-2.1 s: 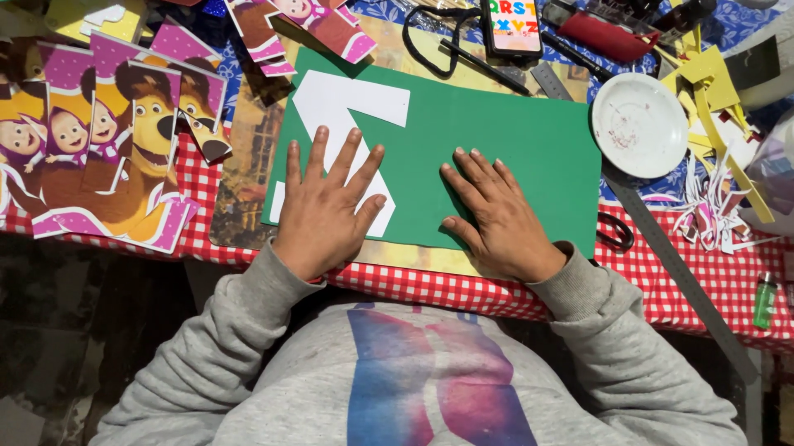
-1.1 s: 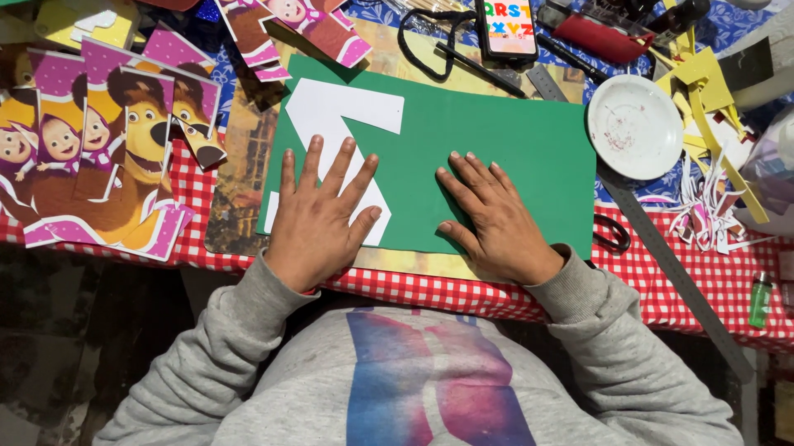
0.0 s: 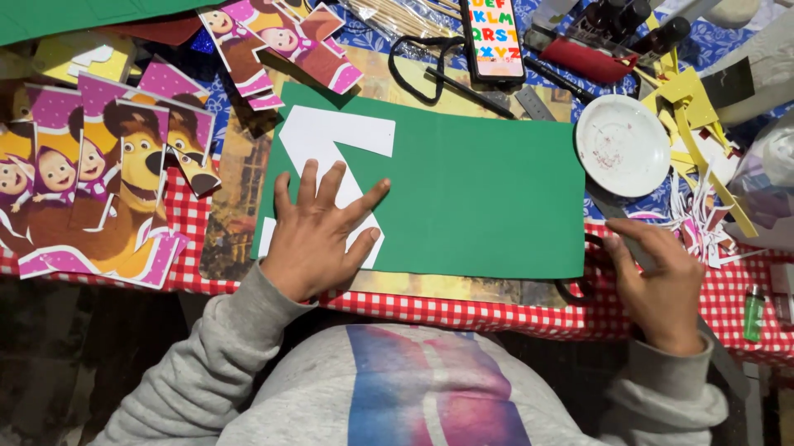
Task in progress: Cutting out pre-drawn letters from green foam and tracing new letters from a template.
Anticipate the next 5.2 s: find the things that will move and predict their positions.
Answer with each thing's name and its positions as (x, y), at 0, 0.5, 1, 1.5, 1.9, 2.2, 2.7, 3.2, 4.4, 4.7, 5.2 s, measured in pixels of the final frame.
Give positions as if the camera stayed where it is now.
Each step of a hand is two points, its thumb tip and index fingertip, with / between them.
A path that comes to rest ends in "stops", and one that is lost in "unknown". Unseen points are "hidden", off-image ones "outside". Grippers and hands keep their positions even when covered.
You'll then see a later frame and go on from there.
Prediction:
black pen with white end: (471, 94) (472, 92) (461, 68) (388, 142) (380, 137) (378, 138) (398, 173) (429, 236) (387, 127) (384, 122) (411, 127)
left hand: (375, 232)/(382, 181) (373, 218)/(350, 164) (380, 225)/(338, 154) (379, 227)/(329, 149) (394, 250)/(325, 147) (387, 239)/(326, 148) (361, 212)/(331, 153) (369, 218)/(330, 149) (376, 224)/(331, 144) stops
right hand: (608, 236)/(614, 223) (493, 112)/(488, 102) (458, 117)/(471, 93) (360, 152)/(360, 144) (354, 148)/(354, 142) (352, 146)/(353, 139) (372, 181)/(368, 177) (402, 238)/(401, 232) (361, 143)/(358, 139) (357, 140)/(356, 137) (384, 146)/(384, 143)

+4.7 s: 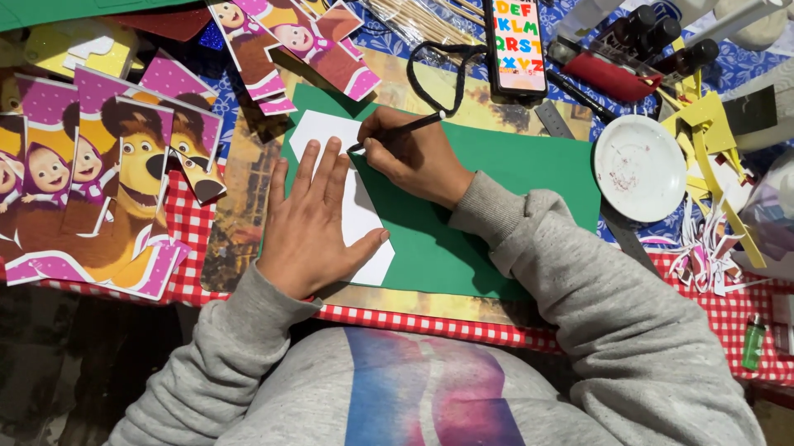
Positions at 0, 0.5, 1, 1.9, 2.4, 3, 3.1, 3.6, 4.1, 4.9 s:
black pen with white end: (397, 131) (424, 138) (449, 143) (450, 131) (445, 122) (447, 112) (445, 108) (448, 90) (452, 97) (443, 95)
left hand: (381, 235)/(339, 149) (382, 235)/(345, 151) (385, 234)/(368, 150) (379, 244)/(394, 158) (376, 243)/(396, 159) (378, 245)/(397, 160) (378, 245)/(398, 159) (377, 246)/(399, 158) stops
right hand: (366, 147)/(365, 143) (394, 155)/(394, 151) (419, 162)/(417, 158) (419, 153)/(420, 153) (416, 148)/(417, 150) (419, 136)/(418, 142) (417, 130)/(418, 137) (421, 106)/(422, 118) (426, 109)/(428, 114) (418, 111)/(424, 117)

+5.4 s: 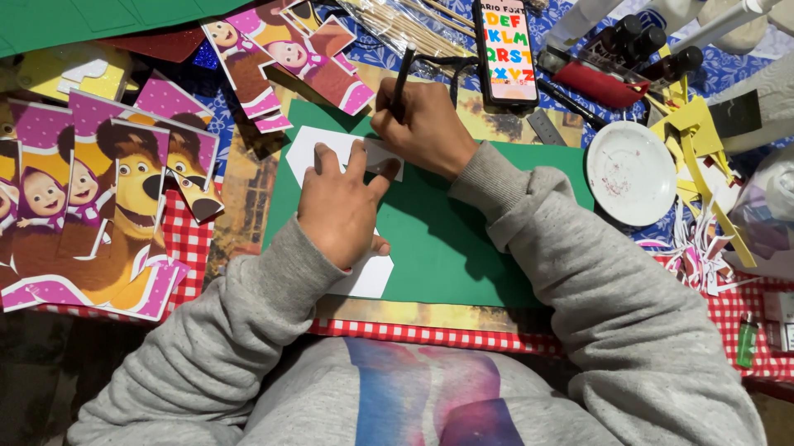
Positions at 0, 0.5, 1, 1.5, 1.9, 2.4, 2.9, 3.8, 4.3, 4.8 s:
black pen with white end: (398, 90) (348, 81) (328, 79) (369, 74) (354, 94) (347, 99) (333, 116) (328, 116) (326, 123) (331, 132)
left hand: (379, 251)/(385, 171) (385, 251)/(374, 191) (384, 251)/(368, 200) (384, 250)/(368, 200) (387, 249)/(369, 196) (390, 249)/(368, 201) (391, 247)/(367, 210) (365, 268)/(349, 232) (364, 282)/(351, 243) (358, 284)/(350, 244)
right hand: (382, 114)/(386, 114) (334, 106)/(334, 103) (309, 103)/(309, 99) (323, 89)/(327, 89) (323, 106)/(325, 107) (319, 108)/(321, 106) (305, 134)/(304, 130) (298, 134)/(298, 132) (297, 141)/(298, 140) (305, 154)/(307, 154)

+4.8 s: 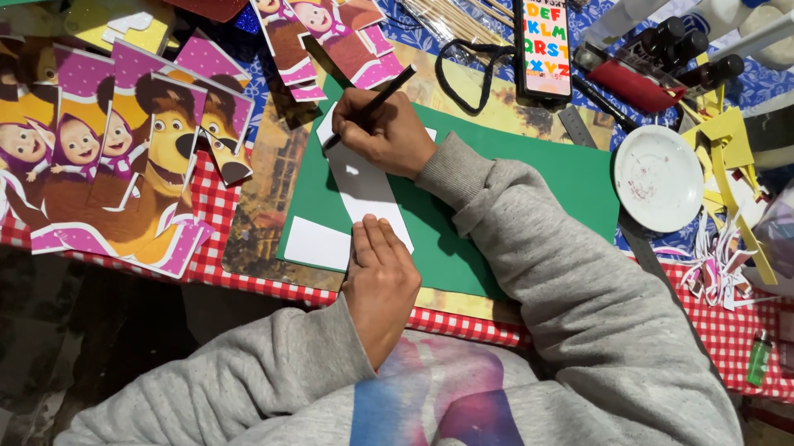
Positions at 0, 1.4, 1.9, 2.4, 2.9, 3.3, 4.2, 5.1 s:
black pen with white end: (368, 108) (382, 152) (384, 166) (390, 189) (389, 173) (393, 177) (377, 189) (345, 172)
left hand: (379, 262)/(376, 221) (388, 274)/(375, 236) (382, 277)/(372, 240) (383, 277)/(371, 260) (378, 277)/(378, 262) (352, 285)/(371, 252) (353, 288)/(364, 268) (360, 287)/(376, 248)
right hand: (341, 126)/(343, 128) (360, 176)/(359, 179) (364, 193)/(361, 193) (369, 217)/(371, 218) (357, 189)/(350, 191) (366, 194)/(357, 193) (359, 219)/(356, 219) (318, 197)/(309, 193)

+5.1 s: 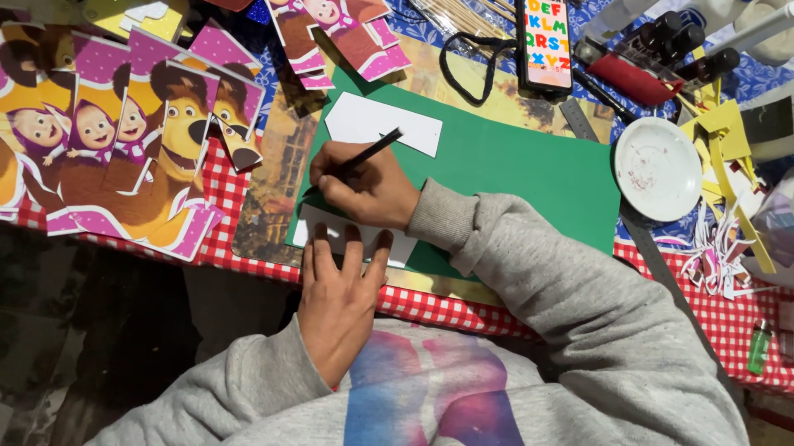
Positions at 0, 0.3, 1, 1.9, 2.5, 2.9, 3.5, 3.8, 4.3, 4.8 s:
black pen with white end: (352, 164) (340, 187) (328, 199) (347, 171) (483, 208) (440, 239) (378, 240) (368, 236) (379, 239) (417, 244)
left hand: (366, 279)/(382, 241) (364, 283)/(373, 259) (363, 286)/(373, 263) (364, 286)/(378, 253) (366, 234)/(382, 219) (361, 213)/(380, 212) (335, 214)/(365, 218) (331, 217)/(369, 216) (332, 216)/(354, 221) (331, 211)/(386, 228)
right hand: (325, 188)/(316, 184) (320, 212)/(316, 204) (308, 223)/(306, 219) (323, 196)/(320, 186) (445, 210)/(437, 212) (414, 246)/(407, 238) (356, 246)/(340, 228) (346, 242)/(330, 225) (358, 242)/(342, 226) (398, 246)/(381, 235)

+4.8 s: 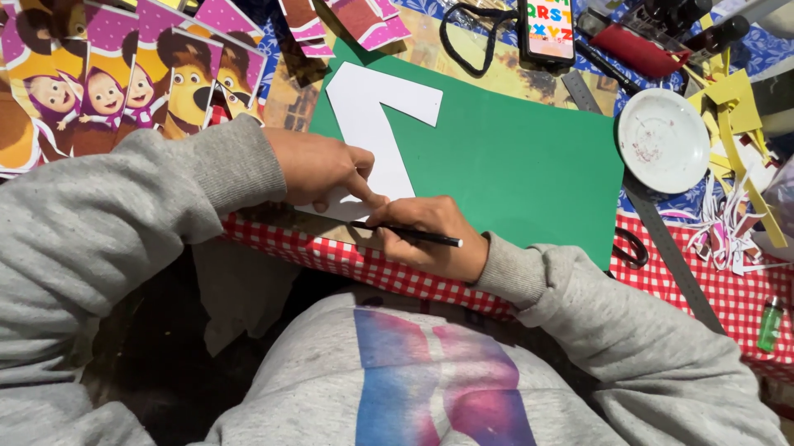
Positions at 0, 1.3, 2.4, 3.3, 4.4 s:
black pen with white end: (407, 233) (442, 240) (443, 239) (452, 238) (477, 221)
left hand: (321, 201)/(378, 217) (319, 199)/(390, 210) (316, 200)/(390, 209) (339, 204)/(399, 234) (353, 218)/(401, 236)
right hand: (388, 234)/(370, 224) (419, 242)/(407, 234) (421, 238)/(409, 233) (426, 238)/(413, 231) (443, 220)/(442, 212)

